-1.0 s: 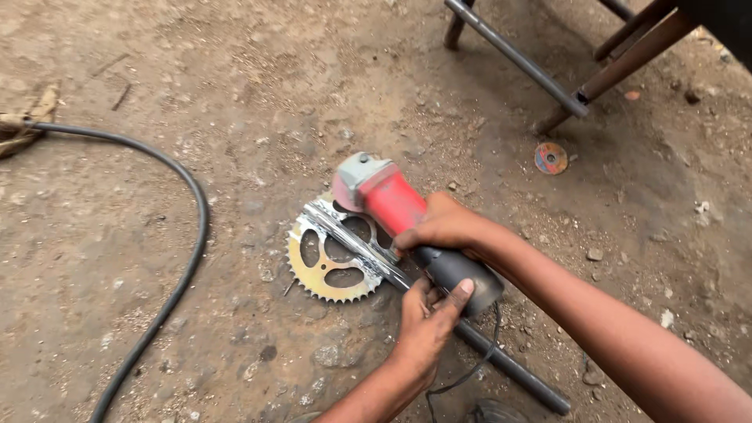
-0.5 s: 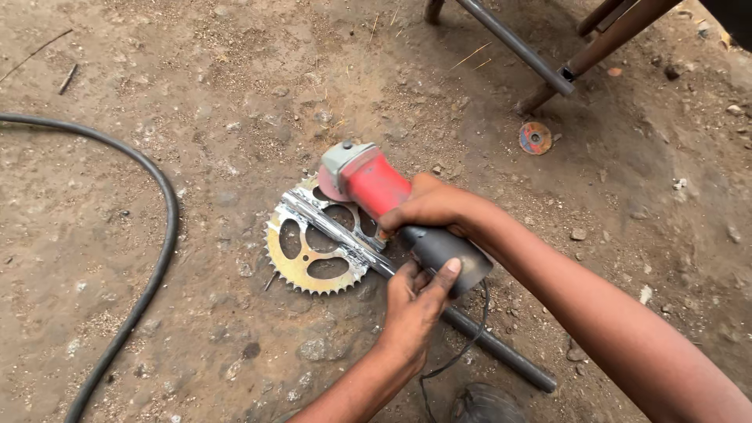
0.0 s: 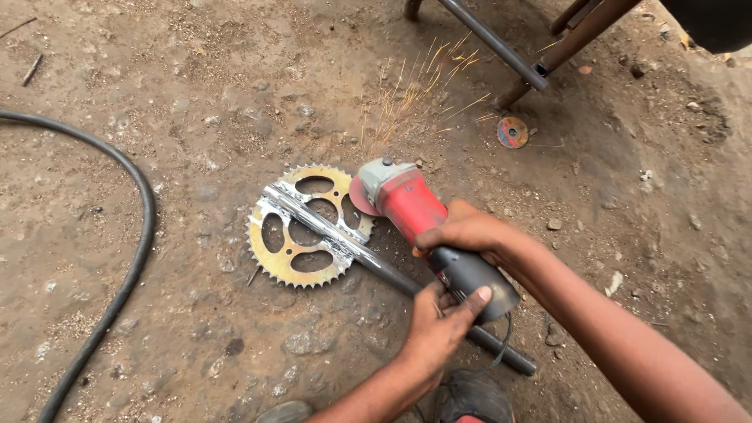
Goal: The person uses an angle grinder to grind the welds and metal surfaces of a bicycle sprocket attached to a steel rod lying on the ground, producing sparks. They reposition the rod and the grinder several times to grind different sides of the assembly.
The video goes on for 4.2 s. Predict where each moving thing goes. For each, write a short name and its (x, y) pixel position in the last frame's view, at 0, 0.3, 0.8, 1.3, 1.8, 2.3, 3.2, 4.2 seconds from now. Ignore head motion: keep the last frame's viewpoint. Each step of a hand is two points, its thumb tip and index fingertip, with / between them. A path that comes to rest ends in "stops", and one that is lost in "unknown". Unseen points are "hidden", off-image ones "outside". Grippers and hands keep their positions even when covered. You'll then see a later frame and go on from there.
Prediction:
red angle grinder: (423, 223) (441, 262) (420, 285) (314, 271) (371, 305) (383, 319) (418, 331) (521, 314)
left hand: (482, 290)/(474, 280) (504, 337)/(487, 316) (471, 364)/(448, 330) (380, 325)/(376, 313) (447, 363)/(443, 342) (450, 380)/(445, 348) (474, 402)/(476, 373) outside/(477, 416)
right hand: (407, 248)/(414, 236) (432, 290)/(433, 276) (412, 325)/(419, 295) (307, 312)/(334, 272) (370, 348)/(392, 304) (378, 361)/(401, 312) (416, 376)/(437, 328) (498, 334)/(498, 322)

